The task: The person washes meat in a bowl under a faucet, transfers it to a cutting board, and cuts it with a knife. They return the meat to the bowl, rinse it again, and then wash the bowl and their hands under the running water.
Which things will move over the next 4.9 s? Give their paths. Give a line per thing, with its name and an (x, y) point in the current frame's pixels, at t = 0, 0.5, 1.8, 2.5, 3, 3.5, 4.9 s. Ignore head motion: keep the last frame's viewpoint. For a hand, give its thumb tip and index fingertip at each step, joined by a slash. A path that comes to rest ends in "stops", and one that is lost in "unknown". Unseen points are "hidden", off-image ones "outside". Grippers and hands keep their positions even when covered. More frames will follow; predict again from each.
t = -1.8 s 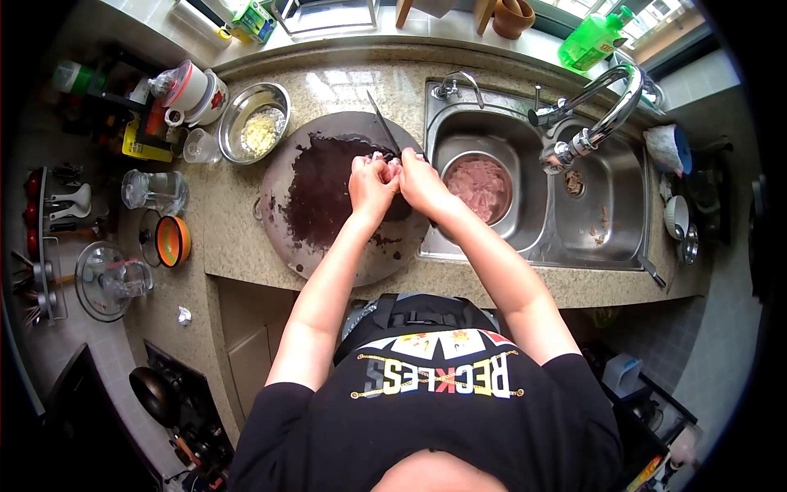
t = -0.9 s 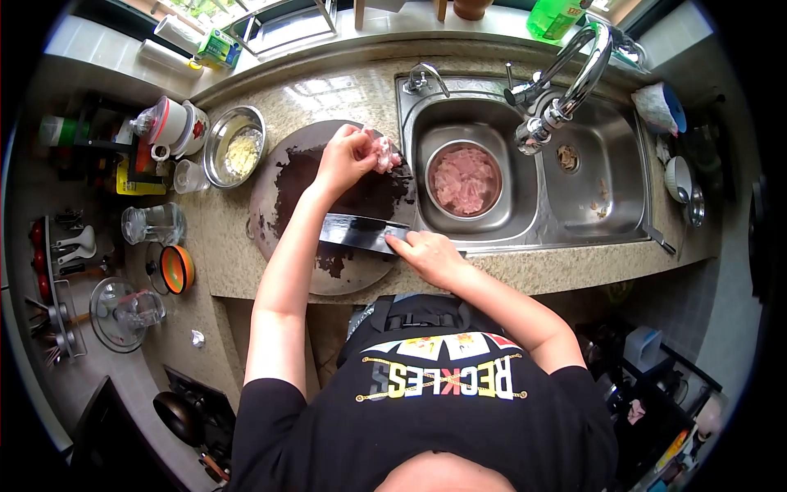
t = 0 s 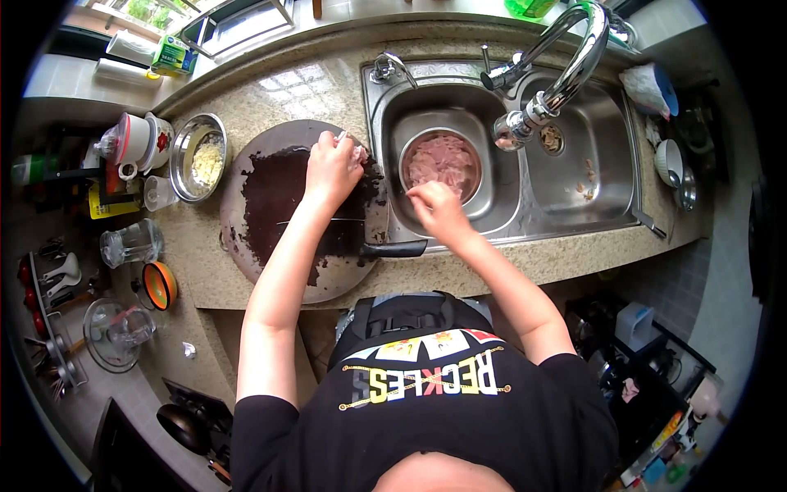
small handful of raw meat pieces: (355, 150) (384, 148) (427, 176) (447, 186) (447, 180) (228, 150) (214, 145)
left hand: (355, 164)/(350, 146) (390, 153)/(390, 139) (435, 171)/(436, 169) (450, 186)/(450, 185) (447, 187)/(447, 183) (224, 142)/(221, 135) (413, 173)/(420, 163)
right hand: (415, 203)/(413, 197) (436, 163)/(436, 146) (468, 158)/(468, 171) (456, 182)/(445, 178) (455, 187)/(447, 179) (457, 197)/(457, 188) (446, 193)/(446, 174)

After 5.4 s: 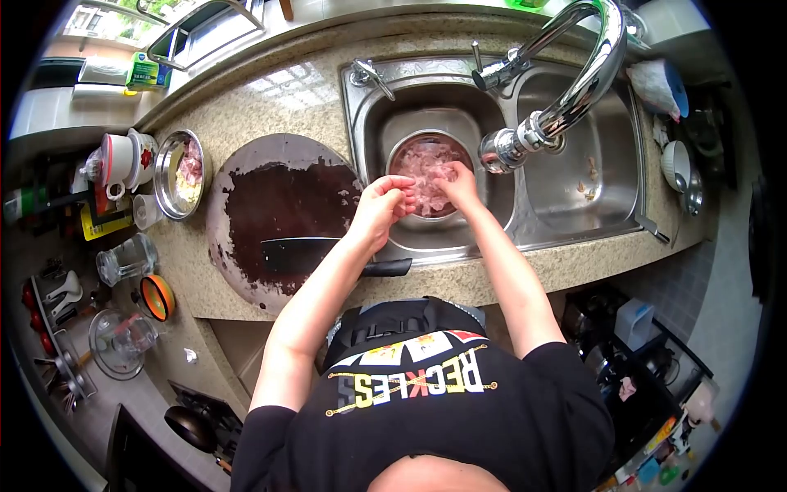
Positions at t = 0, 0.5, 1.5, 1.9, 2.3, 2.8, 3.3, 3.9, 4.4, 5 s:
handful of raw meat slices: (440, 173) (426, 182) (414, 181) (415, 192) (424, 206) (419, 216) (424, 211) (427, 210) (412, 204) (409, 200)
left hand: (404, 194)/(412, 183) (433, 182)/(435, 187) (404, 168)/(415, 169) (409, 179)/(418, 177) (414, 192)/(421, 192) (413, 201)/(423, 200) (418, 200)/(426, 193) (426, 203)/(430, 185) (402, 191)/(418, 185) (396, 186)/(417, 186)
right hand: (437, 182)/(443, 168) (447, 181)/(434, 176) (440, 177)/(441, 169) (459, 171)/(446, 171) (458, 179)/(438, 186) (442, 179)/(444, 167) (448, 156)/(439, 164) (436, 191)/(430, 187) (440, 178)/(440, 157) (449, 172)/(444, 163)

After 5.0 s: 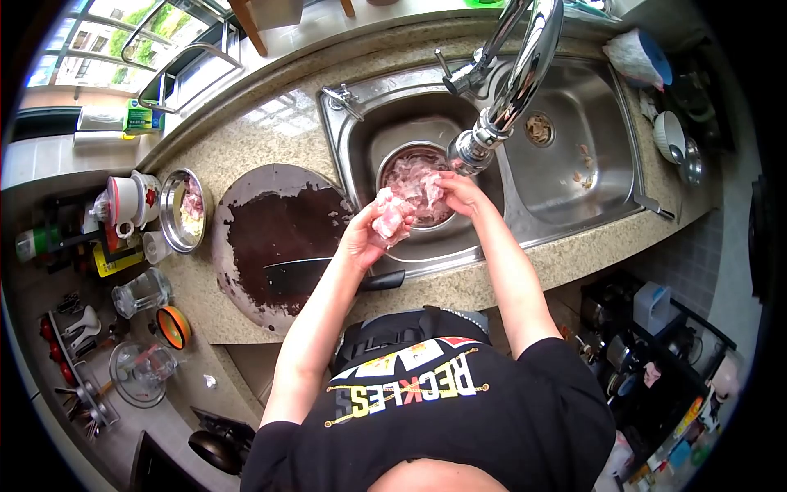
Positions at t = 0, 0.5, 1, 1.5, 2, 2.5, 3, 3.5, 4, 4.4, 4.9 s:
handful of raw meat slices: (392, 214) (395, 218) (402, 223) (406, 210) (409, 212) (395, 206) (393, 209) (385, 212) (387, 216) (388, 217) (386, 226)
left hand: (378, 202)/(399, 199) (383, 208)/(401, 204) (400, 210)/(403, 201) (418, 204)/(406, 197) (405, 201)/(403, 187) (391, 195)/(396, 174) (384, 198)/(391, 179) (379, 201)/(387, 184) (380, 205)/(390, 190) (382, 205)/(391, 190) (380, 218)/(390, 202)
right hand: (436, 181)/(429, 173) (431, 183)/(435, 178) (434, 163)/(425, 174) (417, 196)/(403, 196) (428, 192)/(410, 182) (424, 188)/(434, 169) (431, 174)/(428, 175) (427, 189)/(426, 187) (430, 186)/(436, 166) (435, 177)/(427, 172) (440, 170)/(430, 182)

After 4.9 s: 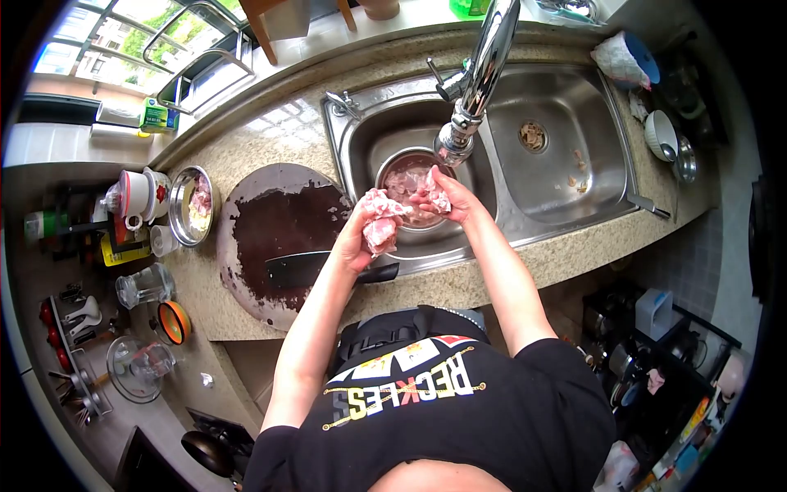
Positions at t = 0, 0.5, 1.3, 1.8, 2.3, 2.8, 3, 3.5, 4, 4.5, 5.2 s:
handful of raw meat slices: (381, 219) (387, 230) (214, 214) (197, 207) stops
large handful of raw meat slices: (435, 197) (439, 195) (448, 208) (440, 203) (426, 185) (386, 200) (374, 203) (368, 200) (368, 196) (366, 202) (369, 204)
left hand: (374, 207)/(384, 196) (379, 224)/(384, 212) (193, 212)/(198, 203) (181, 217)/(173, 218) (322, 194)/(326, 179) (367, 180)/(387, 174) (362, 190)/(380, 180) (357, 193)/(366, 178) (360, 188)/(368, 177) (357, 192)/(367, 181) (361, 194)/(370, 184)
right hand: (433, 169)/(424, 181) (433, 174)/(428, 180) (444, 185)/(441, 195) (439, 182)/(436, 189) (423, 170)/(418, 172) (404, 184)/(400, 156) (422, 178)/(420, 161) (413, 210)/(410, 193) (411, 196)/(412, 203) (423, 193)/(421, 186) (425, 200)/(425, 191)

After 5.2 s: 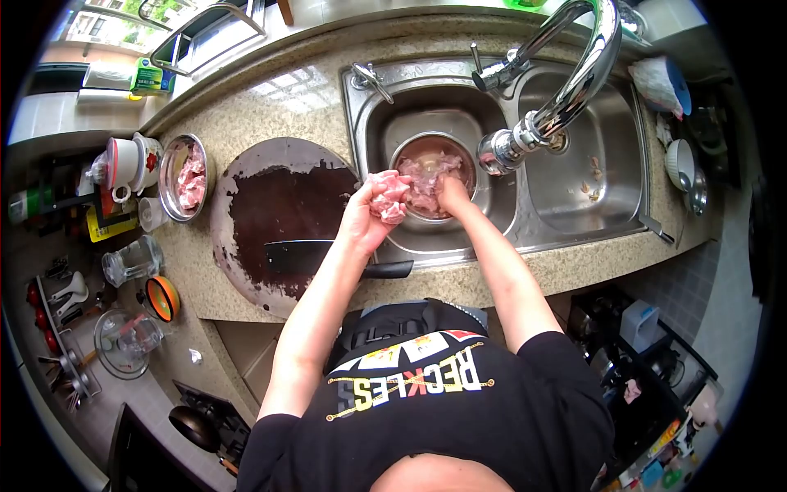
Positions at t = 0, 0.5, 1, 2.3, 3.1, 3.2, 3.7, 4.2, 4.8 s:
large handful of raw meat slices: (390, 197) (391, 196) (405, 205) (393, 194) (406, 197) (404, 199) (401, 188) (391, 188) (393, 195)
left hand: (382, 186)/(392, 174) (386, 186)/(397, 174) (401, 187)/(409, 180) (386, 181)/(397, 171) (386, 191)/(397, 181) (389, 190)/(401, 180) (392, 176)/(403, 165) (380, 176)/(394, 166) (385, 183)/(400, 171)
right hand: (439, 189)/(440, 179) (441, 177)/(441, 169) (452, 155)/(428, 170) (438, 156)/(431, 169) (432, 167)/(427, 164) (435, 167)/(426, 160) (435, 173)/(428, 167) (427, 191)/(424, 173) (441, 170)/(429, 167)

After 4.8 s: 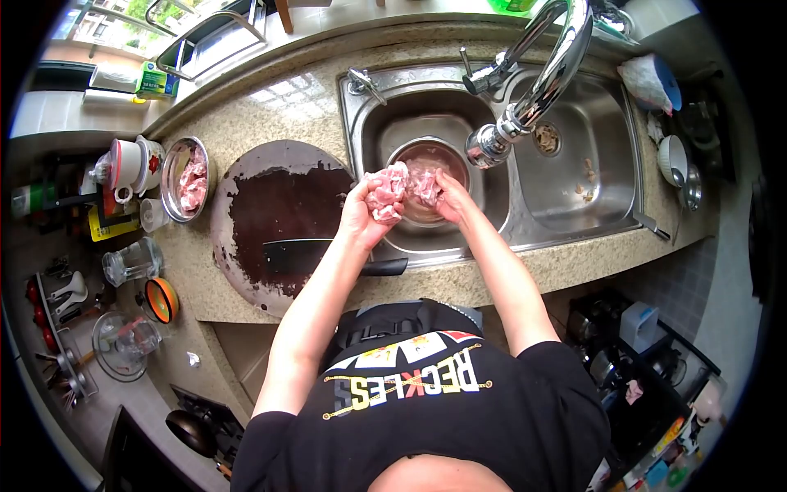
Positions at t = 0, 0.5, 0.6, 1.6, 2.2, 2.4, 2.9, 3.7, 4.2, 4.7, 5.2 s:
large handful of raw meat slices: (387, 193) (409, 194) (409, 193) (388, 179) (392, 188) (400, 206) (413, 219) (392, 199) stops
left hand: (379, 181)/(394, 171) (396, 185)/(406, 179) (396, 183)/(405, 177) (372, 169)/(392, 157) (377, 178)/(397, 165) (390, 191)/(410, 184) (405, 200)/(419, 200) (371, 184)/(395, 180) (371, 191)/(396, 186) (374, 189)/(394, 180) (369, 192)/(396, 185)
right hand: (434, 171)/(423, 168) (436, 162)/(425, 164) (435, 164)/(422, 166) (414, 200)/(413, 195) (443, 163)/(428, 168) (440, 170)/(426, 160) (422, 180)/(403, 174) (432, 174)/(436, 165) (440, 171)/(441, 164) (428, 173)/(427, 167) (432, 181)/(431, 191)

